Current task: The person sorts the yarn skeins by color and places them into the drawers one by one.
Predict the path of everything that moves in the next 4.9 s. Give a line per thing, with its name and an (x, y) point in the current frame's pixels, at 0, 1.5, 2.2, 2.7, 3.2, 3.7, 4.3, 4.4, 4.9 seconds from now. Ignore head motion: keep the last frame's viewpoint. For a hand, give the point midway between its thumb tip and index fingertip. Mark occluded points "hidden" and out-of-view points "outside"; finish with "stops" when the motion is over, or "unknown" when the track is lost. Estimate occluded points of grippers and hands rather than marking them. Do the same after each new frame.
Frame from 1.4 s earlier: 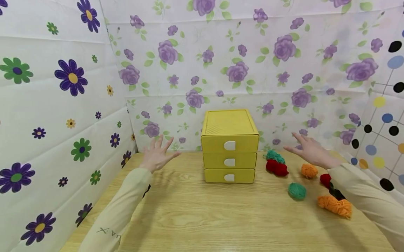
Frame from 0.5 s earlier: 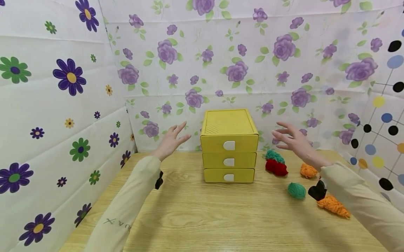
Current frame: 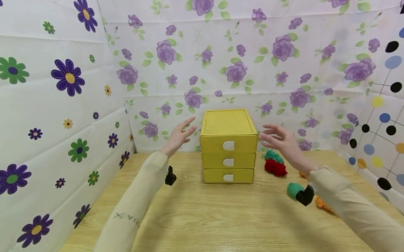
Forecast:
yellow top drawer with white tab: (229, 143) (229, 143) (228, 144) (229, 145) (229, 146) (229, 149) (230, 151) stops
left hand: (193, 122) (201, 126) stops
right hand: (259, 130) (234, 143) (232, 143) (232, 144) (232, 147) (233, 150) (234, 153) stops

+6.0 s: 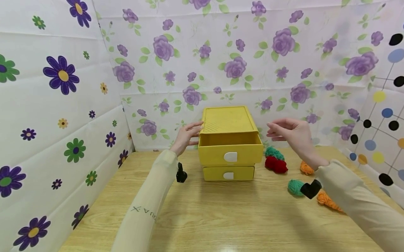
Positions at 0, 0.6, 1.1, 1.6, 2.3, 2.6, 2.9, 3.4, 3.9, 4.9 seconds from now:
short red yarn skein: (276, 165) (276, 165) (276, 165) (276, 165) (274, 164) (274, 165) (274, 165) (276, 163) (277, 157) (281, 137)
right hand: (265, 126) (272, 133) (272, 145) (272, 154) (273, 161) (273, 164) (274, 165) (276, 163) (278, 157) (282, 136)

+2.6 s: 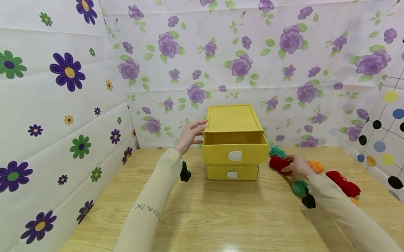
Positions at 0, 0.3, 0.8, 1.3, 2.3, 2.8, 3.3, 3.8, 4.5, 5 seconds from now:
short red yarn skein: (280, 165) (280, 166) (282, 163) (283, 157) (288, 137) (284, 126) (268, 123) (246, 127) (224, 131) (219, 133)
right hand: (278, 164) (279, 165) (281, 163) (283, 157) (288, 136) (286, 124) (271, 122) (249, 125) (227, 129) (221, 130)

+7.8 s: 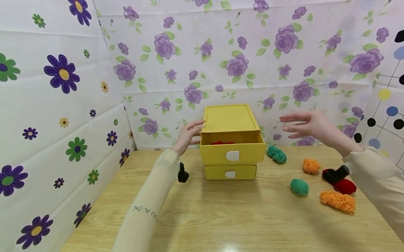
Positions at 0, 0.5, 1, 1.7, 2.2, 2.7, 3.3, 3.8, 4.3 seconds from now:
right hand: (278, 123) (295, 129) (308, 138) (323, 150) (326, 156) (331, 167) (330, 173) stops

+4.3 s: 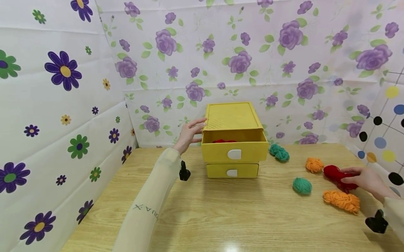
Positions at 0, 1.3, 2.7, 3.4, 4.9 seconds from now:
long red yarn skein: (341, 178) (323, 154) (289, 126) (270, 121) (245, 130)
right hand: (333, 175) (317, 152) (287, 124) (269, 119) (244, 129)

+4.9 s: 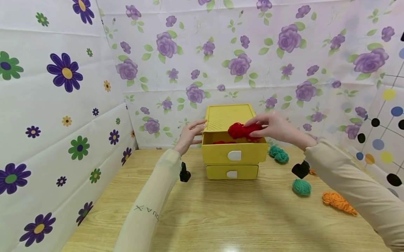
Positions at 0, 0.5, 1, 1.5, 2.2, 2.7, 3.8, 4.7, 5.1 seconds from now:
right hand: (244, 131) (245, 128) (248, 127) (249, 133) (245, 138) (242, 150) (238, 154) (237, 151) (236, 147)

